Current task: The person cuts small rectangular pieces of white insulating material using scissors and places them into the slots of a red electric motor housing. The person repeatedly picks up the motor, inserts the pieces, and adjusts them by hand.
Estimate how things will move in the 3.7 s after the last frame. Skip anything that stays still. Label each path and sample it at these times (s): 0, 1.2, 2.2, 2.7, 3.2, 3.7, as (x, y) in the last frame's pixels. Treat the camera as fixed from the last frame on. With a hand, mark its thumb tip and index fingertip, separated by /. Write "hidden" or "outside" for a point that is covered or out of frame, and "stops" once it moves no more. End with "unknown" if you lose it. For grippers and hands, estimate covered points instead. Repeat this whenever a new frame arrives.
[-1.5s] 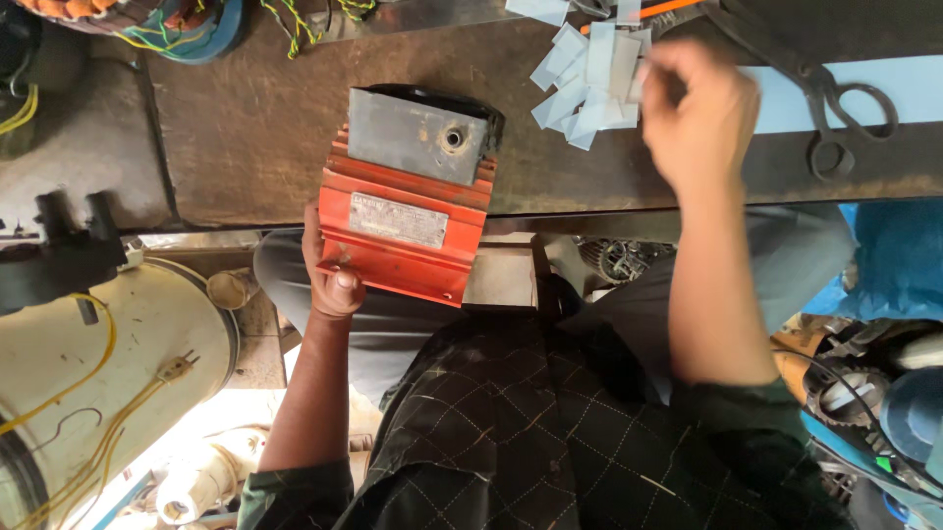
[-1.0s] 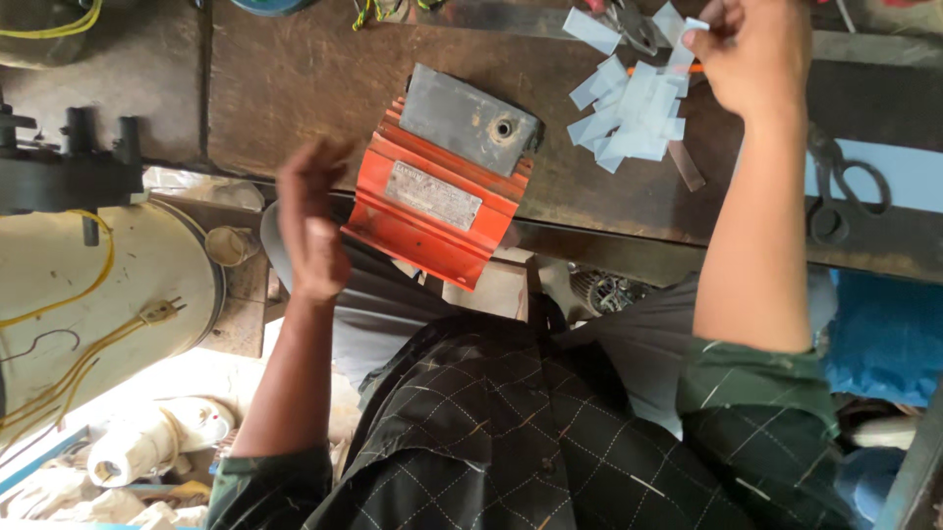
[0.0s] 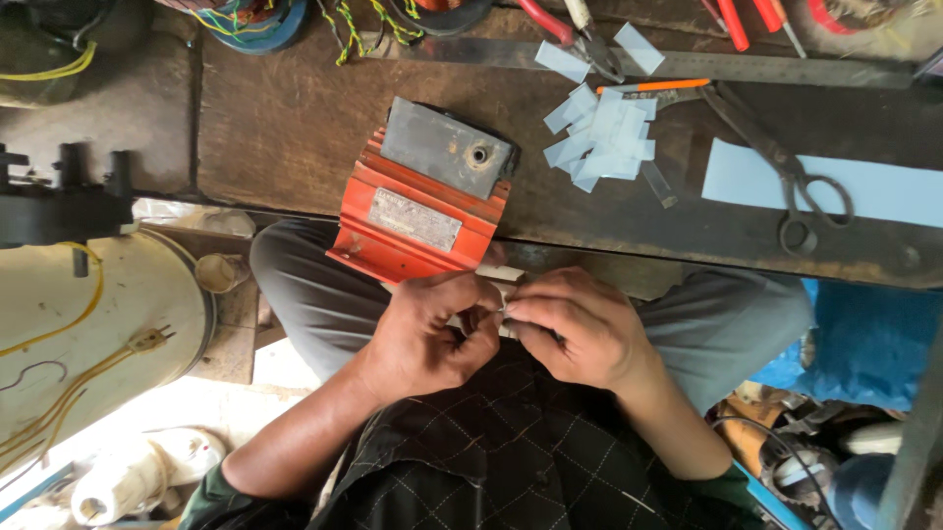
red electric motor housing: (424, 199) (437, 198) (466, 146) (475, 146) (469, 144) (473, 153)
left hand: (489, 325)/(490, 318) (381, 253)/(371, 200) (415, 196)/(388, 123) (416, 202)/(390, 131) (413, 202)/(388, 135) (414, 209)/(383, 143)
right hand: (518, 317)/(518, 305) (472, 222)/(494, 198) (479, 179)/(491, 162) (526, 170)/(518, 162) (488, 191)/(506, 178) (469, 185)/(486, 169)

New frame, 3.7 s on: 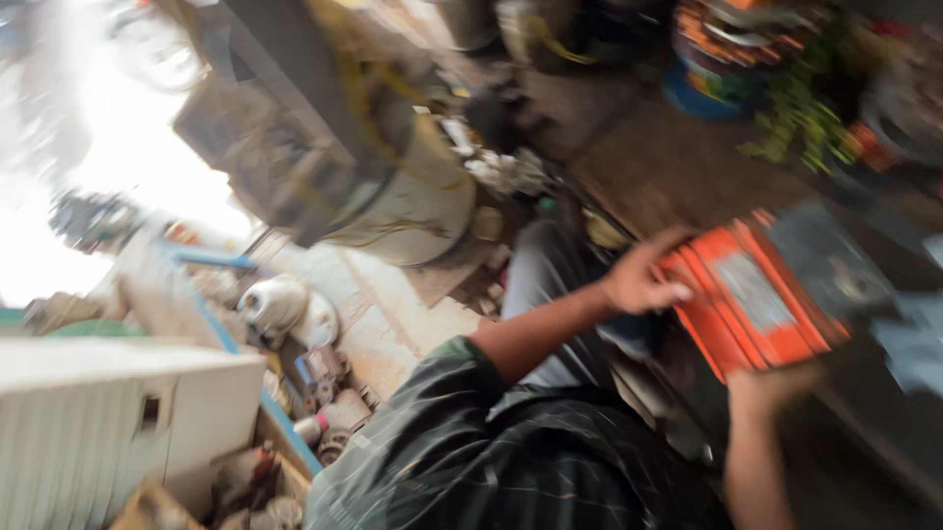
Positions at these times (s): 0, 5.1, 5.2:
left hand: (688, 295)/(697, 234) (655, 298)/(655, 251) (714, 356)/(717, 313)

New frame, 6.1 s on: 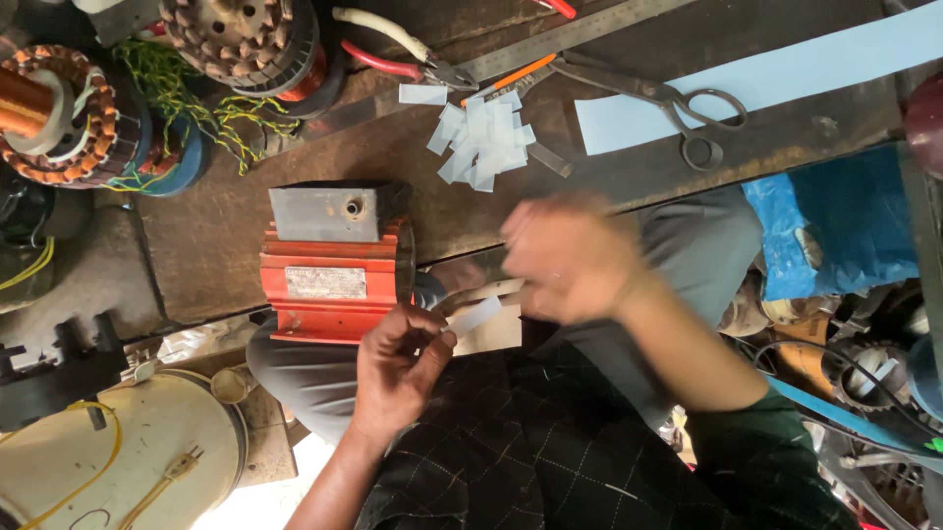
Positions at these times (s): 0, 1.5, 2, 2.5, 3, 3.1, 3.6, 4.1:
red electric motor housing: (336, 265) (336, 265) (336, 265) (320, 278) (331, 271) (339, 270) (352, 265) (352, 265)
small white insulation piece: (474, 315) (473, 316) (450, 283) hidden hidden hidden hidden hidden
left hand: (450, 337)/(439, 337) (467, 334)/(462, 333) (333, 382)/(295, 342) (264, 376)/(235, 277) (279, 366)/(275, 298) (276, 356)/(282, 284) (311, 338)/(301, 265) (308, 337)/(305, 266)
right hand: (523, 302)/(517, 276) (481, 313)/(476, 309) (445, 295)/(449, 274) (381, 269)/(381, 250) (414, 271)/(417, 265) (418, 277)/(414, 265) (426, 267)/(431, 250) (426, 261)/(418, 246)

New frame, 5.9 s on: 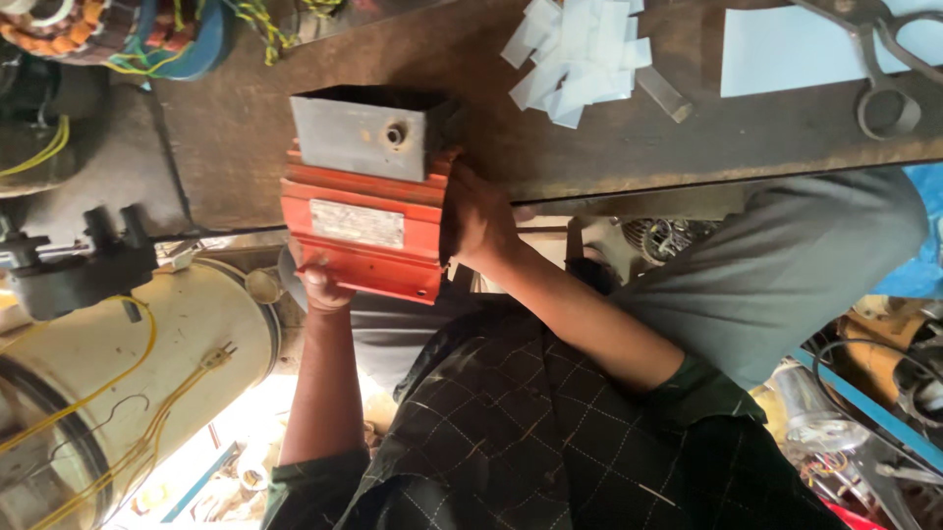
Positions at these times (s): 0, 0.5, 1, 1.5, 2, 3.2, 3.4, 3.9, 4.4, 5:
small white insulation piece: hidden hidden hidden (526, 164) (541, 155) (527, 259) (530, 232) (512, 265) (500, 305) (503, 255)
left hand: (314, 276)/(321, 202) (309, 272)/(309, 209) (312, 267)/(296, 190) (314, 248)/(290, 196) (336, 295)/(288, 256) (499, 270)/(489, 248) (506, 259)/(482, 214) (503, 279)/(492, 266) (495, 310)/(490, 308) (387, 363)/(369, 310)

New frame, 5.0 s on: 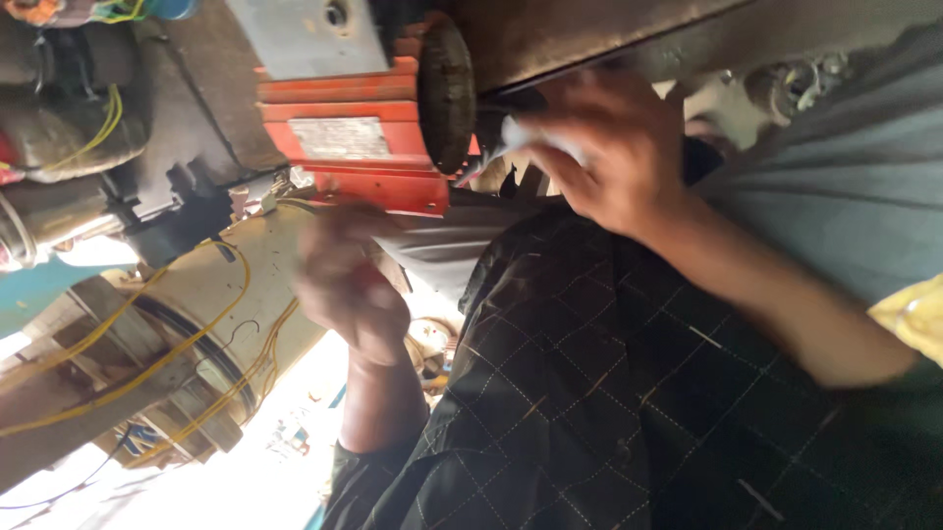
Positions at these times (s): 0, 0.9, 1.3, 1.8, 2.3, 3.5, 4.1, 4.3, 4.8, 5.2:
red electric motor housing: (361, 110) (353, 62) (360, 43) (411, 17) outside outside (347, 41) (331, 33) stops
left hand: (392, 280)/(369, 223) (384, 145)/(287, 48) (327, 194)/(293, 88) (373, 89)/(388, 75) (383, 56)/outside (375, 16)/outside (336, 141)/(294, 80) (282, 188)/(236, 138) (592, 129)/(575, 103) (637, 117)/(624, 67)
right hand: (516, 152)/(527, 122) (431, 77)/(421, 59) (461, 84)/(453, 59) (489, 60)/(486, 31) outside outside outside outside outside outside

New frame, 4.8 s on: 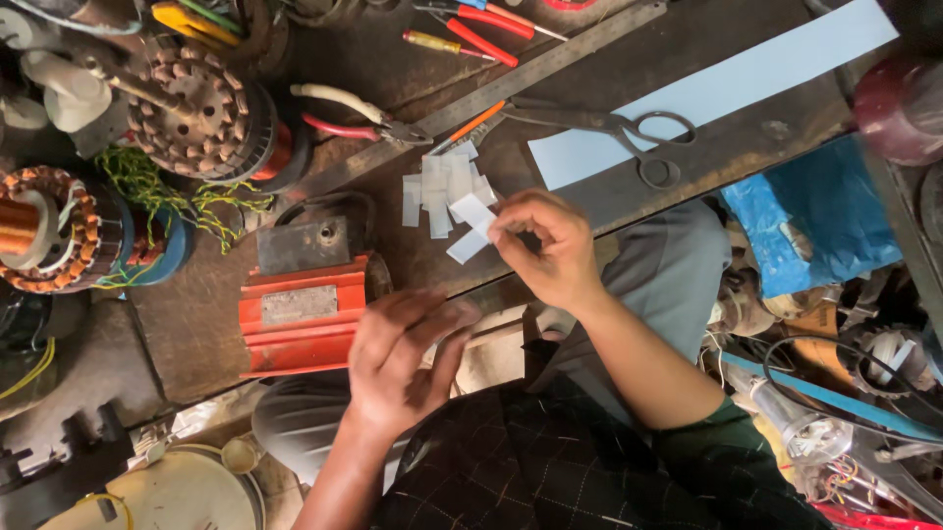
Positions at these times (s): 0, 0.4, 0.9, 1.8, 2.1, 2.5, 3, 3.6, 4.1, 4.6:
small white insulation piece: (474, 213) (508, 182) (484, 262) (466, 309) (461, 329) (432, 335) (429, 337) (413, 309) hidden hidden
left hand: (464, 329)/(454, 315) (486, 322)/(472, 299) (483, 310)/(449, 270) (436, 333)/(428, 326) (434, 355)/(426, 349) (417, 351)/(409, 351) (426, 360)/(421, 363) (259, 415)/(230, 388) (236, 433)/(226, 318) (260, 380)/(278, 333)
right hand: (497, 236)/(497, 227) (502, 195)/(527, 173) (496, 283)/(496, 276) (502, 296)/(497, 279) (489, 313)/(491, 307) (452, 334)/(451, 308) (449, 346)/(437, 345) (406, 321)/(404, 298) (364, 302)/(361, 288) (403, 296)/(393, 280)

